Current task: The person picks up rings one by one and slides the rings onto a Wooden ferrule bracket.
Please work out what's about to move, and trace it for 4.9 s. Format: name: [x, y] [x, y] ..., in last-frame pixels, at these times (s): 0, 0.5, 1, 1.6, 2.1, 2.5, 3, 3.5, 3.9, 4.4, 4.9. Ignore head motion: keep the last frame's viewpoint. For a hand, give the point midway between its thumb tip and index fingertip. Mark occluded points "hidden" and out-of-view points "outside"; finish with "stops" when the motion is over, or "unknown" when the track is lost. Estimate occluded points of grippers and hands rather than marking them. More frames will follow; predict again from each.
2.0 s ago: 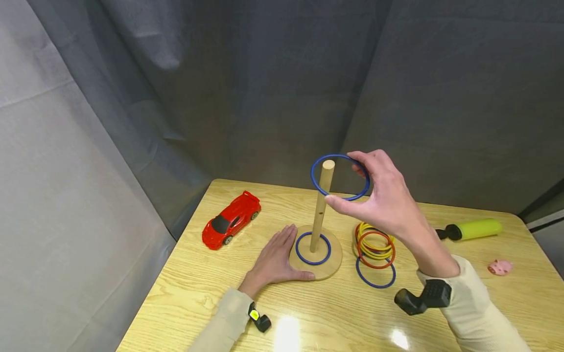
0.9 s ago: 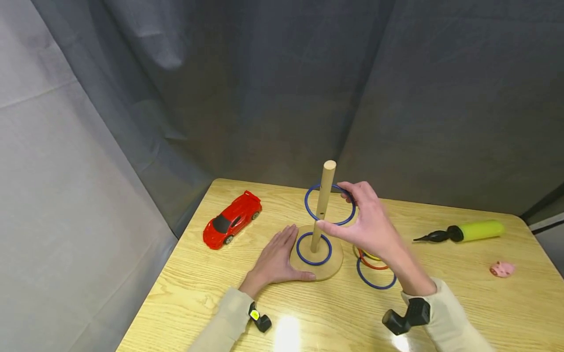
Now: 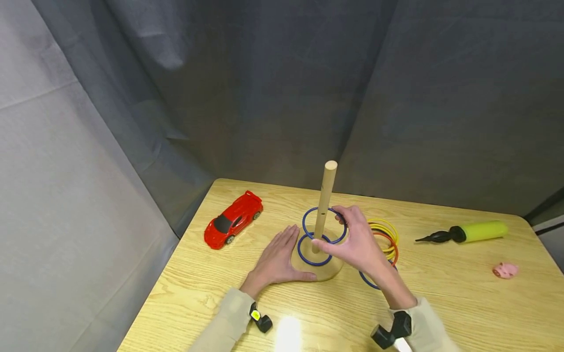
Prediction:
blue plastic ring: [324, 226] [322, 237] [320, 243] [319, 245] [315, 246] stops
right hand: [330, 224] [328, 234] [325, 241] [326, 242] [321, 243] [321, 244] [321, 245] [332, 243] [366, 245] [386, 247] [386, 249]

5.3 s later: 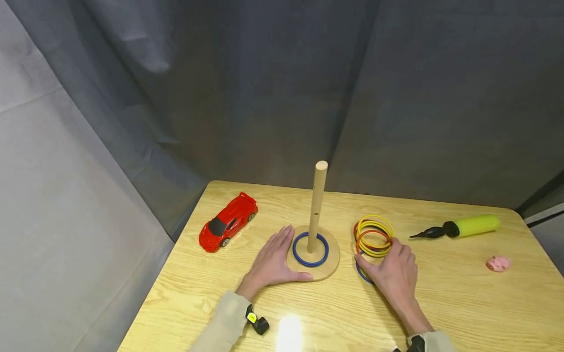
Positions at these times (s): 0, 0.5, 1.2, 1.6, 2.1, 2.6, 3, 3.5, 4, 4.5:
red plastic ring: [375, 247] [378, 246] [378, 248] [379, 247] [378, 241] [380, 228] [380, 213] [377, 190] [373, 182] [358, 174]
right hand: [380, 247] [382, 246] [383, 245] [384, 244] [383, 239] [382, 226] [381, 212] [378, 191] [374, 182] [359, 176]

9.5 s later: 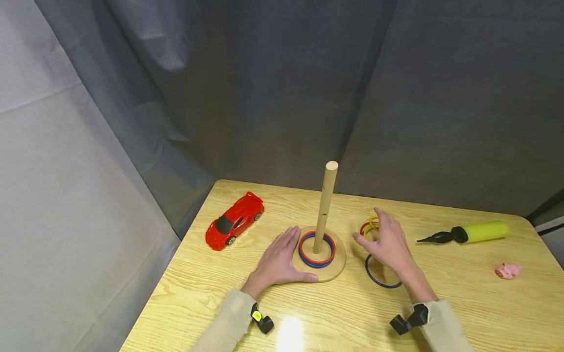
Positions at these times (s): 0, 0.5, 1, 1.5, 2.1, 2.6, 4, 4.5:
yellow plastic ring: [385, 230] [385, 230] [385, 230] [385, 229] [386, 229] [389, 220] [385, 191] [372, 178]
right hand: [371, 219] [389, 210] [390, 218] [391, 223] [391, 225] [393, 218] [383, 190] [371, 176]

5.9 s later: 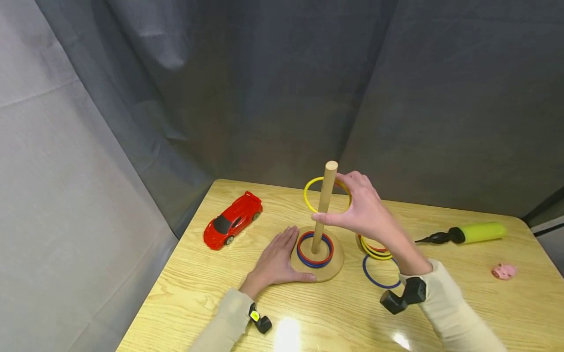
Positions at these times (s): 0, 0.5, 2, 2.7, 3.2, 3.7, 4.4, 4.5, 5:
yellow plastic ring: [328, 197] [324, 217] [316, 245] stops
right hand: [329, 198] [326, 217] [320, 242] [322, 240] [352, 234] [383, 229] [386, 232] [385, 233] [383, 236]

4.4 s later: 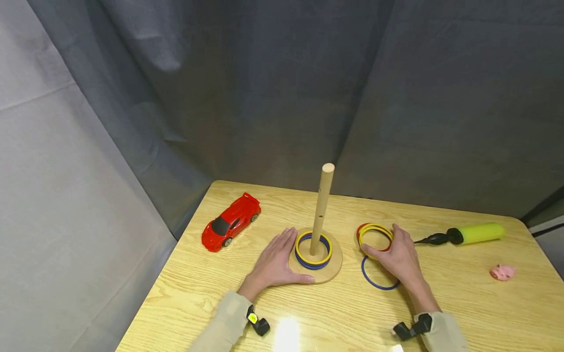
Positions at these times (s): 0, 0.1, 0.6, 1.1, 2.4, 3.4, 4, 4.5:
yellow plastic ring: [376, 239] [376, 239] [376, 239] [376, 238] [391, 180] [337, 190] [324, 226] [316, 243]
right hand: [384, 233] [383, 234] [381, 237] [382, 232] [388, 178] [337, 189] [326, 224] [322, 238]

